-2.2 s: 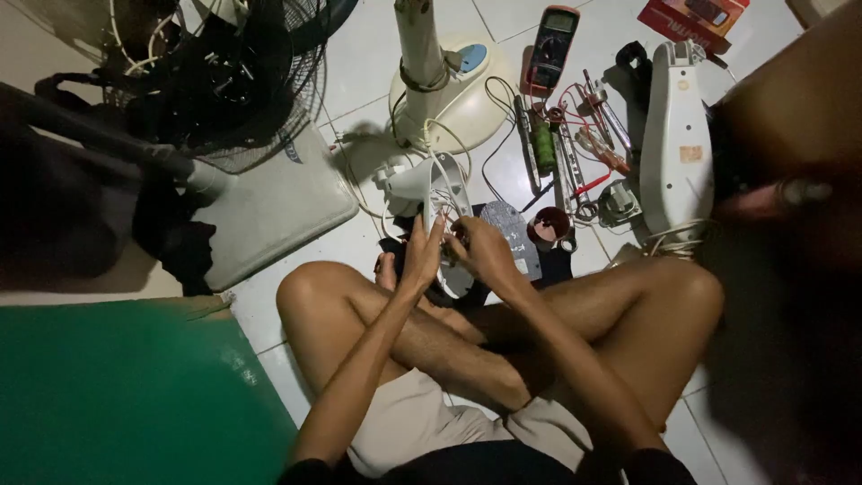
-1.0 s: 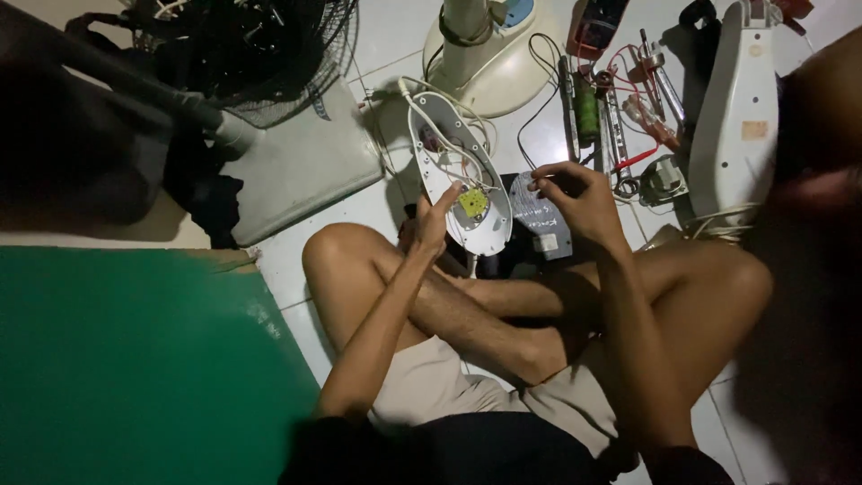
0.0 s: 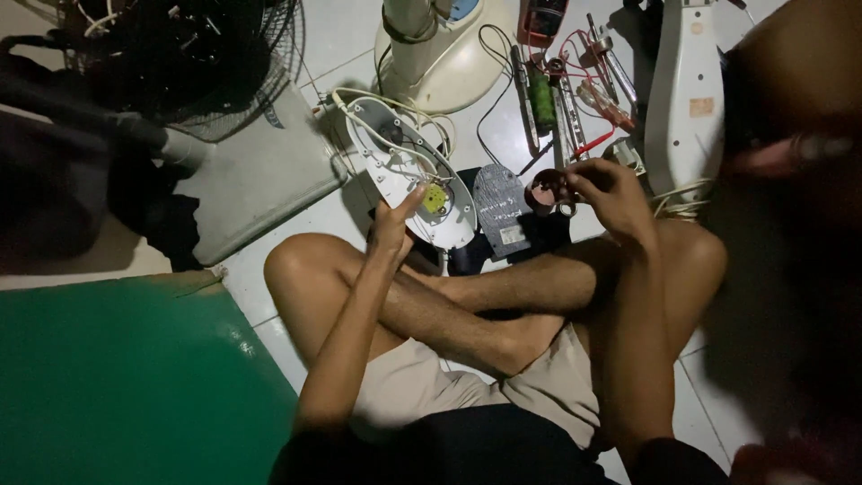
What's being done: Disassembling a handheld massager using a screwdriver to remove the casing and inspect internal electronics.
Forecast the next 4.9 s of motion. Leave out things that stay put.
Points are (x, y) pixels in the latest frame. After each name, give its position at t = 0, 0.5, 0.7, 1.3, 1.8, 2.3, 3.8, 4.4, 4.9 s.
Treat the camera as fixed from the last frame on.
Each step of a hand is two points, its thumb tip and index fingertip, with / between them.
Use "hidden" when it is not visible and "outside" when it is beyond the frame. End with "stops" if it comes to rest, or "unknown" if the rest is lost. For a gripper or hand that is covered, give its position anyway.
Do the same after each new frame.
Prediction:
white plastic appliance housing: (407, 172) (414, 164) (409, 162) (395, 161) (409, 153) (409, 155) (409, 159) (411, 167) (415, 165)
long screwdriver with dark handle: hidden hidden hidden (464, 244) (467, 223) (547, 206) (529, 210) (516, 211) (515, 215)
yellow rotary switch with wires: (434, 198) (434, 188) (429, 187) (414, 188) (419, 188) (419, 187) (421, 193) (421, 201) (425, 200)
white power cord: (384, 137) (396, 128) (391, 124) (376, 125) (398, 112) (402, 114) (408, 122) (417, 132) (420, 128)
left hand: (434, 183)/(415, 175) (430, 198)/(428, 187) (424, 197)/(417, 183) (400, 187)/(411, 187) (398, 185)/(410, 184) (399, 185)/(407, 180) (413, 183)/(407, 177) (412, 195)/(411, 179) (415, 192)/(409, 174)
right hand: (566, 180)/(564, 172) (554, 188)/(552, 181) (567, 182)/(569, 174) (456, 256)/(472, 259) (467, 254)/(469, 221) (600, 198)/(583, 189) (568, 204)/(559, 196) (545, 220)/(541, 210) (529, 236)/(535, 171)

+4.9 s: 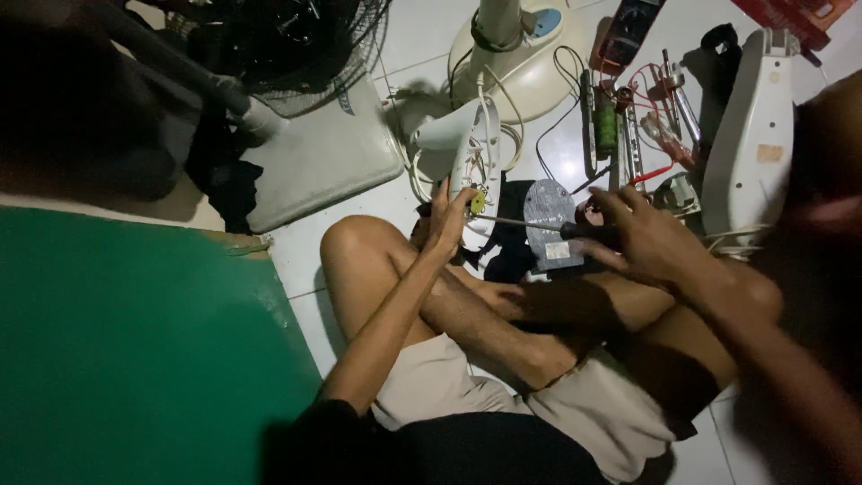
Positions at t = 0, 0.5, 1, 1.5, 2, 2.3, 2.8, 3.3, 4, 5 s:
long screwdriver with dark handle: (568, 229) (567, 220) (568, 220) (569, 219) (568, 217) (570, 225) (569, 212) (568, 213) (578, 207) (574, 207)
right hand: (580, 251)/(595, 190) (591, 240)/(605, 196) (602, 231)/(610, 198) (594, 228)/(599, 196) (611, 232)/(620, 190) (614, 211)/(602, 199) (632, 197)/(616, 210) (620, 209)/(637, 180) (646, 200)/(648, 188) (621, 208)/(647, 174)

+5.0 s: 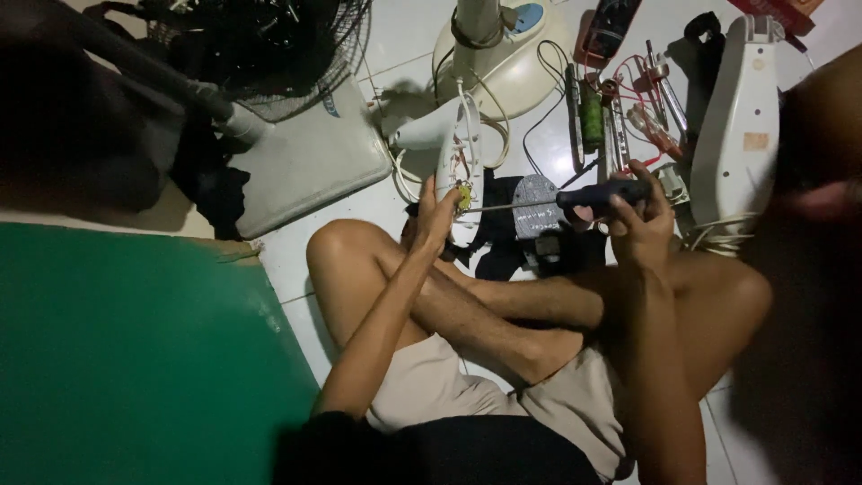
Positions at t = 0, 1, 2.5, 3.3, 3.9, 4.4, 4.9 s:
white plastic appliance housing: (458, 159) (452, 162) (467, 162) (471, 163) (481, 170) (483, 163) (474, 175)
long screwdriver with dark handle: (563, 199) (551, 197) hidden (503, 239) hidden hidden hidden
yellow rotary switch with wires: (463, 197) (460, 194) (476, 199) (476, 198) (496, 212) stops
white power cord: (467, 124) (454, 126) (478, 129) (481, 120) (501, 126) (517, 127) (517, 127)
left hand: (461, 193)/(444, 175) (459, 188)/(429, 171) (473, 200)/(452, 177) (471, 203)/(458, 170) (476, 188)/(469, 171) (462, 184)/(468, 197) (457, 202)/(456, 202)
right hand: (609, 198)/(634, 163) (558, 208)/(582, 209) (475, 221)/(479, 216) (569, 203)/(573, 202) (483, 218)/(490, 190) (480, 215)/(488, 193) (477, 215)/(485, 200)

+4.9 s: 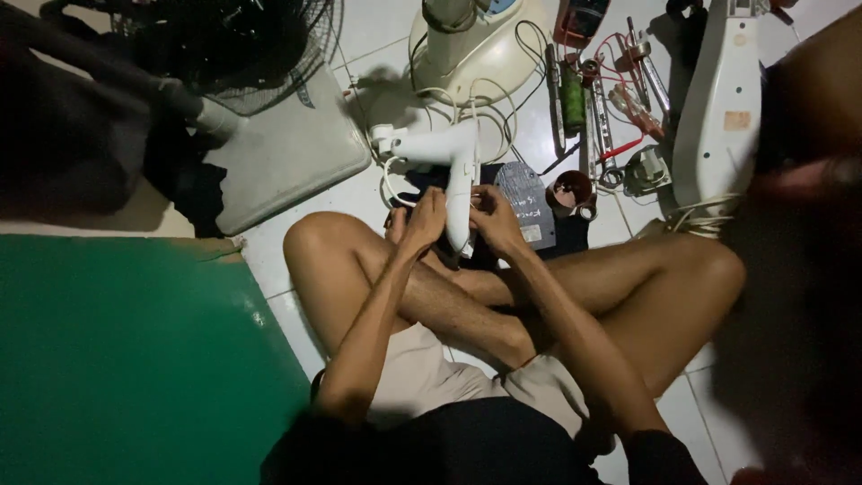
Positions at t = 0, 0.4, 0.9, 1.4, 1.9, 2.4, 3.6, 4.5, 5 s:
white plastic appliance housing: (458, 164) (458, 166) (473, 152) (465, 156) (437, 158) (439, 159) (421, 171) (429, 176) (432, 176)
yellow rotary switch with wires: (480, 202) (477, 200) (501, 202) (489, 204) (513, 187) (525, 202) (457, 187) (476, 200) hidden
round blue knob: hidden hidden (439, 206) (430, 201) (420, 195) (409, 189) (389, 216) (395, 222) (394, 223)
white power cord: (493, 121) (493, 121) (493, 121) (493, 121) (493, 135) (491, 140) (429, 156) (441, 172) (450, 159)
left hand: (441, 193)/(440, 192) (440, 190)/(446, 198) (432, 189)/(445, 188) (476, 197)/(454, 190) (433, 198)/(415, 184) (415, 187)/(410, 181) (391, 198)/(391, 185) (393, 201)/(396, 187) (393, 204)/(397, 192)
right hand: (461, 207)/(470, 191) (462, 202)/(469, 186) (488, 194)/(495, 183) (475, 210)/(479, 189) (509, 185)/(511, 168) (538, 197)/(524, 180) (450, 186)/(446, 168) (451, 196)/(456, 189) (459, 173)/(467, 179)

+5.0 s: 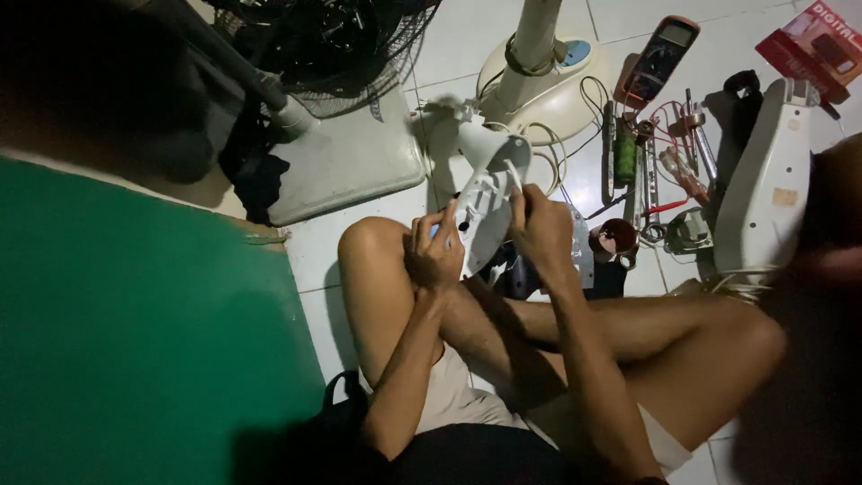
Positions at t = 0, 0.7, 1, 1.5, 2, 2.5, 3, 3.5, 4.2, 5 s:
white plastic appliance housing: (490, 193) (500, 201) (492, 248) (504, 252) (490, 224) (506, 260) (477, 200) (467, 191) (479, 197) (501, 181)
round blue knob: (439, 233) (446, 247) (453, 249) (425, 234) (577, 262) stops
white power cord: (515, 178) (496, 201) (489, 218) (503, 215) (495, 219) (488, 223) (479, 203) (480, 218) (568, 198) (556, 200)
left hand: (448, 212)/(456, 202) (464, 228)/(461, 220) (462, 240)/(460, 220) (443, 229)/(425, 215) (611, 249)/(610, 219) (441, 195)/(444, 214) (442, 120)/(466, 129) (440, 108)/(438, 102) (445, 124)/(457, 134) (527, 268)/(540, 233)
right hand: (514, 195)/(518, 202) (497, 220)/(491, 236) (498, 227)/(488, 234) (510, 229)/(499, 230) (489, 256)/(485, 255) (497, 236)/(495, 228) (480, 225)/(490, 244) (508, 257)/(487, 265) (600, 238)/(572, 232) (556, 225)/(556, 210)

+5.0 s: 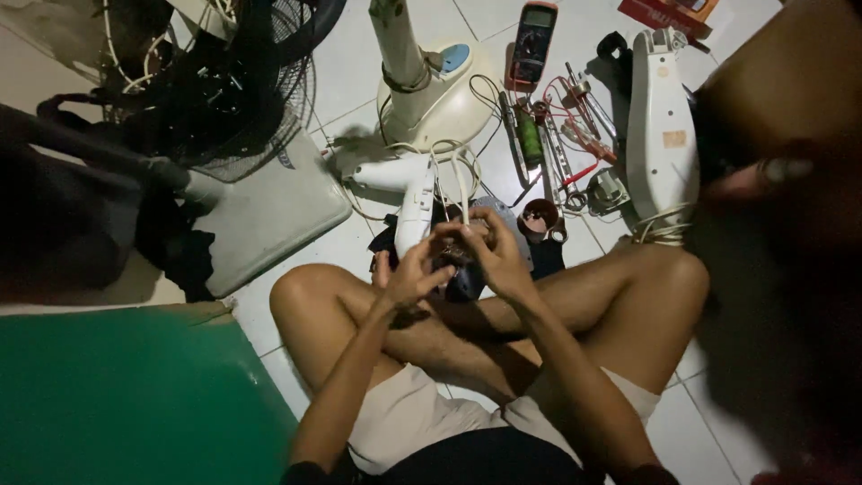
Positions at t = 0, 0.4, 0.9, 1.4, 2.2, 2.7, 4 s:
yellow rotary switch with wires: (450, 251) (402, 235) (458, 256) (462, 256) (463, 251) (467, 250) (448, 244)
white power cord: (463, 202) (450, 208) (451, 249) (453, 247) (451, 254) (454, 257) (431, 241)
left hand: (457, 273)/(460, 237) (379, 207)/(405, 195) (448, 245)/(459, 234) (450, 247)/(460, 230) (450, 250)/(458, 222) (453, 253)/(463, 228) (425, 241)/(426, 212)
right hand: (463, 228)/(461, 214) (460, 272)/(453, 273) (581, 194)/(576, 173) (574, 197)/(568, 187) (495, 233)/(487, 209) (480, 220)/(477, 210) (469, 249)/(460, 234)

